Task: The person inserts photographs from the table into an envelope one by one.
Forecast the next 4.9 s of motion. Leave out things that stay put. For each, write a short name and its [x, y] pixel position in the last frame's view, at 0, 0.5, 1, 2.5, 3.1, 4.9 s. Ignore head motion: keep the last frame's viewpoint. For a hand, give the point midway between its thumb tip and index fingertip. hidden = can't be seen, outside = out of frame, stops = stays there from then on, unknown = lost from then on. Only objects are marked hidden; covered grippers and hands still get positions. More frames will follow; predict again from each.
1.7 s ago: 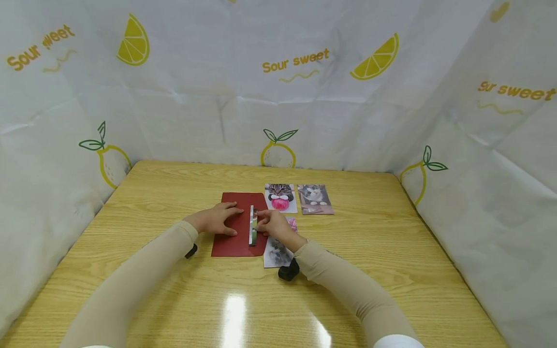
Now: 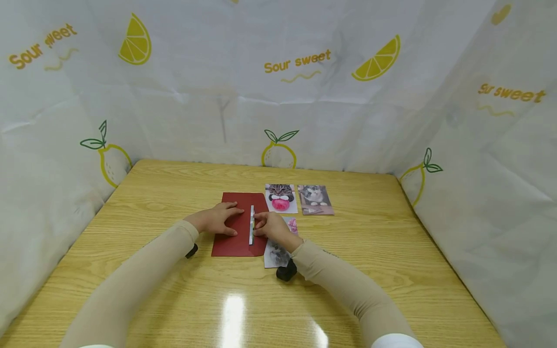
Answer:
gray photograph with pink corner: [278, 248] [278, 248] [278, 248] [283, 243] [293, 233] [274, 220]
right hand: [258, 226] [266, 215] [303, 195] [300, 225] [312, 210] [297, 201]

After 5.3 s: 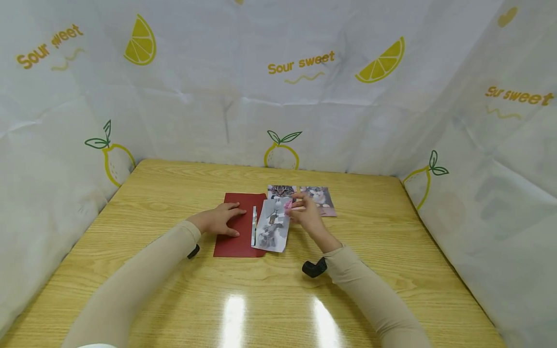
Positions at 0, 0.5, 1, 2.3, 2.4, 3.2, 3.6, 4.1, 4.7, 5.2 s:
gray photograph with pink corner: [273, 224] [270, 227] [267, 229] [262, 227] stops
right hand: [295, 204] [290, 206] [287, 211] [277, 212] [276, 213] [273, 215] [272, 215] [270, 218] stops

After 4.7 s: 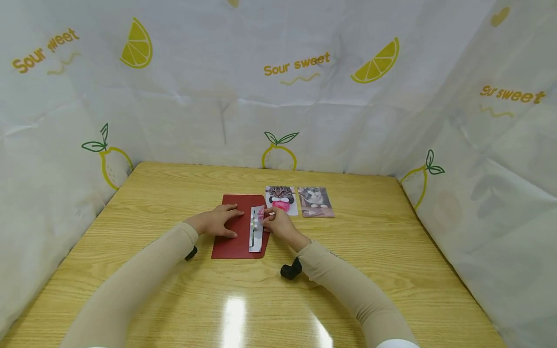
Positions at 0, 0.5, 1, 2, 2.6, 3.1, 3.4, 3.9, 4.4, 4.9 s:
right hand: [268, 218] [266, 219] [264, 219] [263, 220] [261, 220] [260, 221] [261, 221] [286, 197] [330, 189] [332, 203]

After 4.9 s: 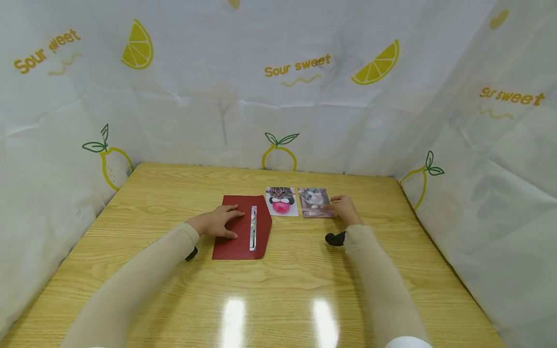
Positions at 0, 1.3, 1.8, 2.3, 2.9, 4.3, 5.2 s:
gray and white cat photograph: [316, 203] [320, 188] [300, 190] [279, 213] [276, 220] [270, 233] [264, 231]
right hand: [332, 203] [338, 186] [320, 192] [298, 214] [293, 222] [287, 234] [276, 230]

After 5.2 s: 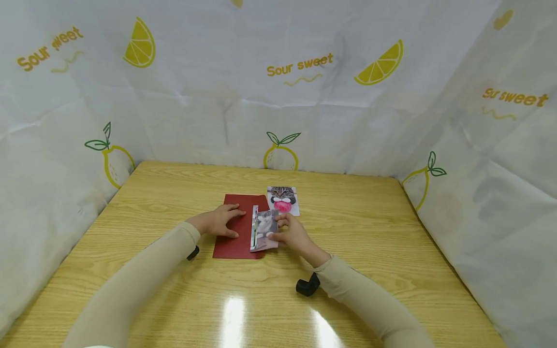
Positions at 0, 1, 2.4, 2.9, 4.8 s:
right hand: [278, 229] [278, 224] [267, 228] stops

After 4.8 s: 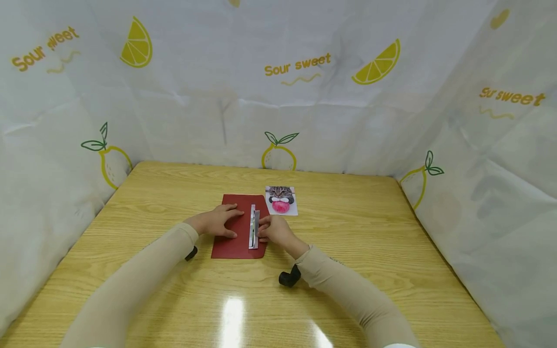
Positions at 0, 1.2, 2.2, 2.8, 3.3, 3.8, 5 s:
right hand: [263, 229] [262, 231] [297, 190] [300, 202] [297, 207] [306, 197] [299, 211]

